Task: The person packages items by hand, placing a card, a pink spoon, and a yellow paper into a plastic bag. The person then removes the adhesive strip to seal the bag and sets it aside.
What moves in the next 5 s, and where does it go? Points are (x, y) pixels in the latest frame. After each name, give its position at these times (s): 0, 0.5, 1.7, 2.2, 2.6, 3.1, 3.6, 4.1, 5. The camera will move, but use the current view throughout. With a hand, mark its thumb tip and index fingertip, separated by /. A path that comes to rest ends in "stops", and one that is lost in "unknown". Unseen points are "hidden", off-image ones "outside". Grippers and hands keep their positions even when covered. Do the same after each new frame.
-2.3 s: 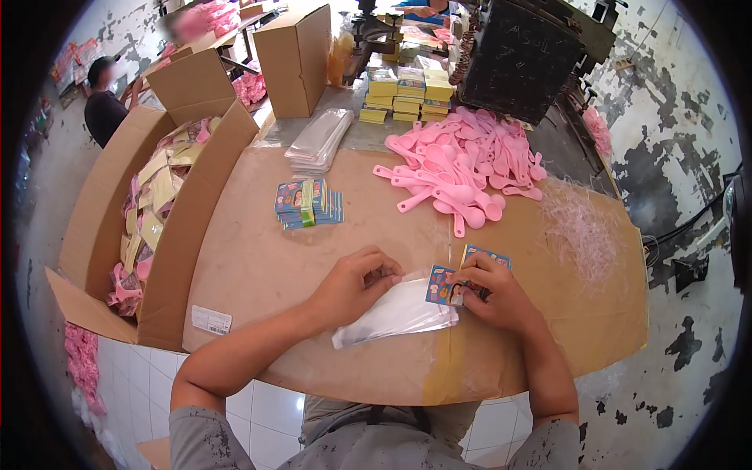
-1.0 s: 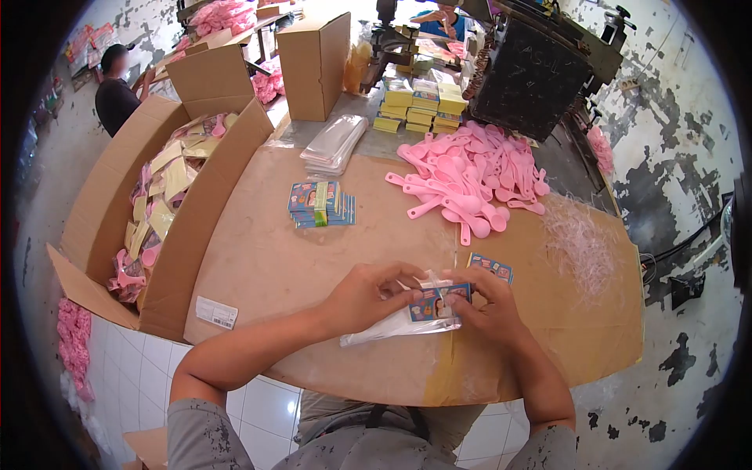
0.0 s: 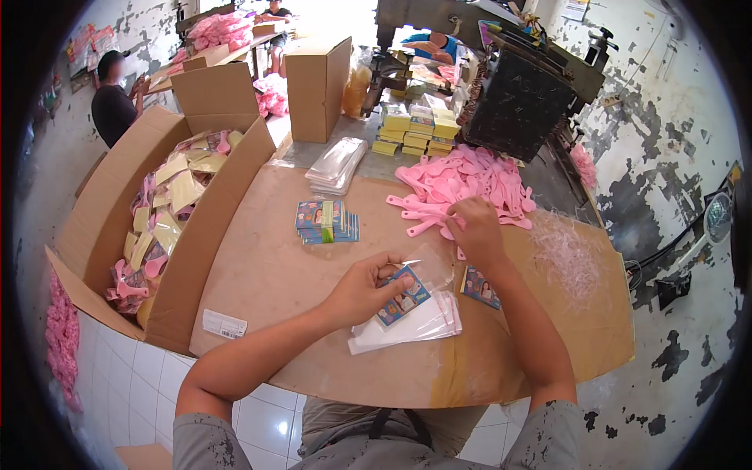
blue printed card with yellow back: (401, 296) (404, 306) hidden (407, 339) (406, 331) (418, 323) (422, 314) (428, 319) (430, 301)
clear plastic bag: (403, 295) (402, 308) (412, 305) (408, 323) (407, 321) (418, 314) (422, 307) (428, 313) (430, 295)
pink plastic spoon: (452, 223) (440, 263) (423, 293) (415, 311) (412, 306) (418, 298) (421, 292) (428, 294) (425, 273)
thin adhesive backing strip: hidden hidden hidden (412, 263) (544, 276) (572, 257) hidden hidden hidden
left hand: (411, 283)/(414, 268) (417, 291)/(423, 273) (418, 299)/(427, 261) (412, 304)/(421, 263) (410, 296)/(423, 260) (414, 282)/(423, 259) (413, 285)/(421, 267) (412, 287)/(423, 278) (408, 286)/(414, 273)
right hand: (447, 221)/(450, 211) (443, 254)/(457, 214) (450, 268)/(448, 258) (429, 280)/(427, 264) (539, 262)/(540, 245) (567, 258)/(568, 239) (445, 285)/(439, 272) (455, 287)/(449, 282) (459, 280)/(451, 262)

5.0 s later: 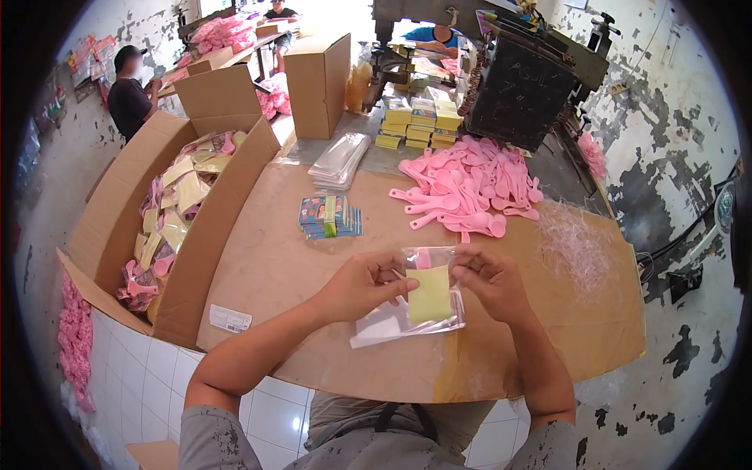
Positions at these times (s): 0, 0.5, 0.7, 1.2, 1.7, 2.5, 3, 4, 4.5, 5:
blue printed card with yellow back: hidden (487, 279) (487, 276) (486, 277) (488, 277) (491, 270) (441, 315) (441, 291) (439, 288) (406, 300)
clear plastic bag: hidden (408, 310) (408, 310) (408, 310) (408, 310) (403, 309) (397, 310) (386, 286) (398, 305) (405, 305)
left hand: (406, 278)/(413, 265) (390, 260)/(399, 239) (426, 389)/(460, 356) outside (338, 412)/(366, 421) (407, 294)/(410, 278) (406, 289)/(409, 278) (398, 262)/(402, 254) (414, 290)/(419, 264) (413, 295)/(420, 268)
right hand: (458, 272)/(451, 253) (493, 279)/(493, 262) (492, 279)/(494, 262) (491, 278)/(492, 260) (496, 279)/(499, 263) (506, 260)/(505, 252) (453, 311)/(447, 303) (456, 294)/(452, 283) (453, 285)/(451, 267) (447, 265)/(442, 250)

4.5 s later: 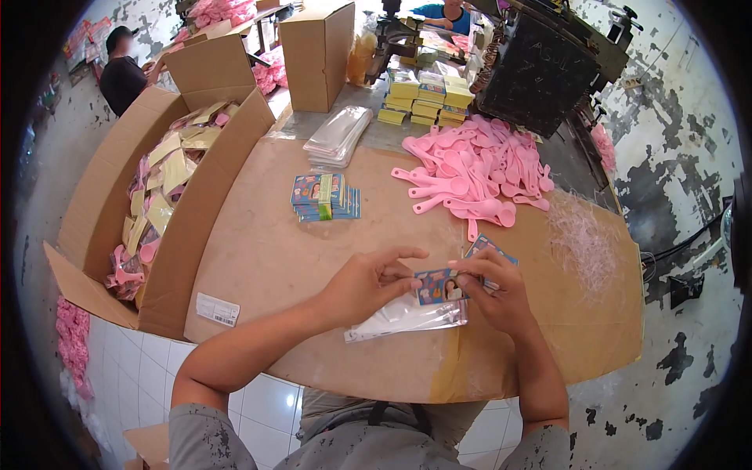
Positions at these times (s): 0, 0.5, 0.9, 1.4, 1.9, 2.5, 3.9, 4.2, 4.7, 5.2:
blue printed card with yellow back: (444, 286) (407, 297) (400, 280) (407, 293) (405, 298) (398, 303) (396, 311) (400, 313) (417, 315) (405, 319)
clear plastic bag: (397, 300) (405, 299) (399, 282) (403, 298) (400, 303) (395, 307) (397, 307) (404, 307) (418, 310) (406, 311)
pink plastic spoon: hidden hidden (461, 203) (453, 247) (458, 248) (450, 252) (388, 308) (403, 319) (408, 339) (390, 340)
left hand: (416, 286)/(422, 256) (415, 291)/(423, 260) (408, 267)/(414, 243) (418, 286)/(426, 272) (416, 286)/(425, 274) (416, 285)/(427, 272) (415, 277)/(425, 268) (419, 279)/(428, 248) (417, 296)/(431, 267) (410, 290)/(416, 255)
right hand: (459, 282)/(458, 262) (454, 259)/(449, 241) (461, 210)/(459, 187) (468, 232)/(475, 201) (472, 234)/(481, 204) (464, 242)/(476, 210) (445, 268)/(440, 256) (442, 304)/(444, 295) (443, 269)/(448, 259) (429, 271)/(428, 253)

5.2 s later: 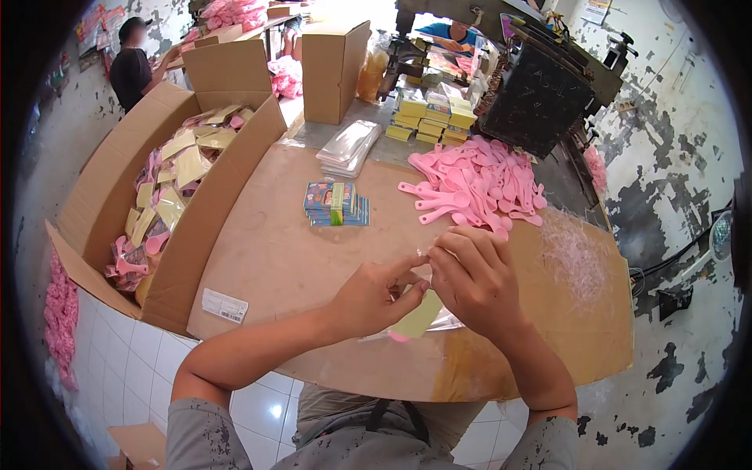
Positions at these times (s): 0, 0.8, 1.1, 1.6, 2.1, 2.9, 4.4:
blue printed card with yellow back: (416, 314) (414, 302) (420, 302) (428, 296) (436, 297) (432, 300) hidden
clear plastic bag: (416, 308) (414, 298) (420, 299) (428, 295) (436, 297) (432, 302) hidden
pink plastic spoon: (402, 334) (405, 325) (413, 328) (420, 320) (431, 324) (429, 330) hidden
thin adhesive backing strip: (423, 254) (593, 268) hidden hidden hidden hidden hidden
left hand: (420, 288)/(426, 257) (419, 272)/(420, 230) (422, 266)/(426, 235) (421, 271)/(429, 258) (421, 278)/(433, 265) (423, 279)/(431, 270) (284, 160)/(383, 161)
right hand: (439, 270)/(441, 253) (598, 261)/(603, 237) (528, 268)/(532, 238) (450, 283)/(446, 268) (458, 280)/(453, 272) (455, 282)/(449, 273) (453, 281)/(453, 260)

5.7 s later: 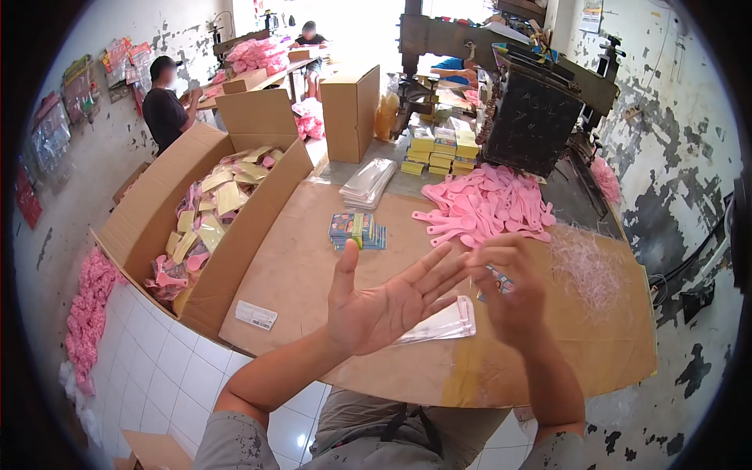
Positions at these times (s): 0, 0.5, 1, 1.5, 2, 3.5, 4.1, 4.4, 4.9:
blue printed card with yellow back: (495, 283) (495, 283) (496, 288) (473, 274) (470, 271) (413, 295) (416, 294) (420, 304) (421, 304)
clear plastic bag: (432, 321) (432, 321) (423, 320) (418, 308) (407, 298) (417, 289) (416, 295) (418, 306) (419, 303)
pink plastic spoon: hidden hidden hidden hidden hidden (456, 225) (461, 245) (450, 257) (423, 301)
left hand: (345, 235)/(451, 244) (408, 302)/(410, 274) (427, 303)/(427, 293) (423, 286)/(424, 280) (424, 281)/(425, 267) (420, 279)/(426, 269) (423, 280)/(428, 266) (428, 287)/(435, 276) (427, 281)/(435, 270)
right hand: (472, 276)/(477, 268) (621, 291)/(621, 274) (504, 289)/(507, 274) (482, 277)/(481, 261) (479, 276)/(483, 258) (458, 241)/(447, 224) (464, 239)/(468, 211) (453, 254)/(459, 220) (452, 268)/(443, 256)

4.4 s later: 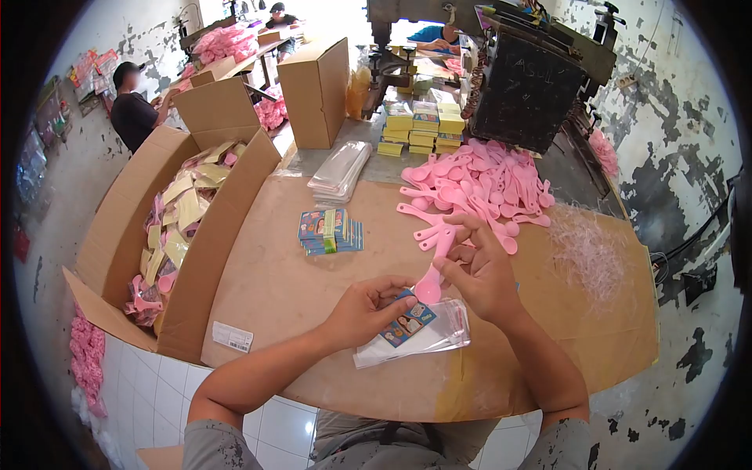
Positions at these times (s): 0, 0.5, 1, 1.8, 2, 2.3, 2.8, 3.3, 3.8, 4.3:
blue printed card with yellow back: (404, 318) (403, 319) (400, 327) (391, 345) (393, 353) (390, 351) (393, 335) (407, 325) (419, 323) (420, 321)
clear plastic bag: (402, 321) (402, 319) (411, 324) (404, 330) (405, 335) (403, 333) (405, 312) (413, 319) (421, 320) (421, 320)
pink plastic spoon: (436, 268) (407, 318) (419, 326) hidden hidden hidden (404, 351) (408, 345) (416, 348) (417, 347)
thin adhesive backing strip: hidden hidden hidden hidden (411, 284) (535, 268) (597, 266) hidden hidden hidden
left hand: (411, 301)/(419, 284) (410, 296)/(420, 279) (417, 314)/(421, 272) (412, 307)/(417, 274) (412, 320)/(418, 280) (408, 308)/(418, 274) (398, 285)/(410, 262) (402, 292)/(413, 276) (407, 300)/(418, 286) (403, 294)/(416, 286)
right hand: (439, 264)/(445, 221) (439, 279)/(428, 263) (445, 300)/(440, 290) (427, 294)/(428, 276) (426, 302)/(428, 283) (536, 259)/(535, 254) (597, 269)/(602, 244) (434, 302)/(429, 284) (447, 297)/(440, 288) (450, 300)/(440, 293)

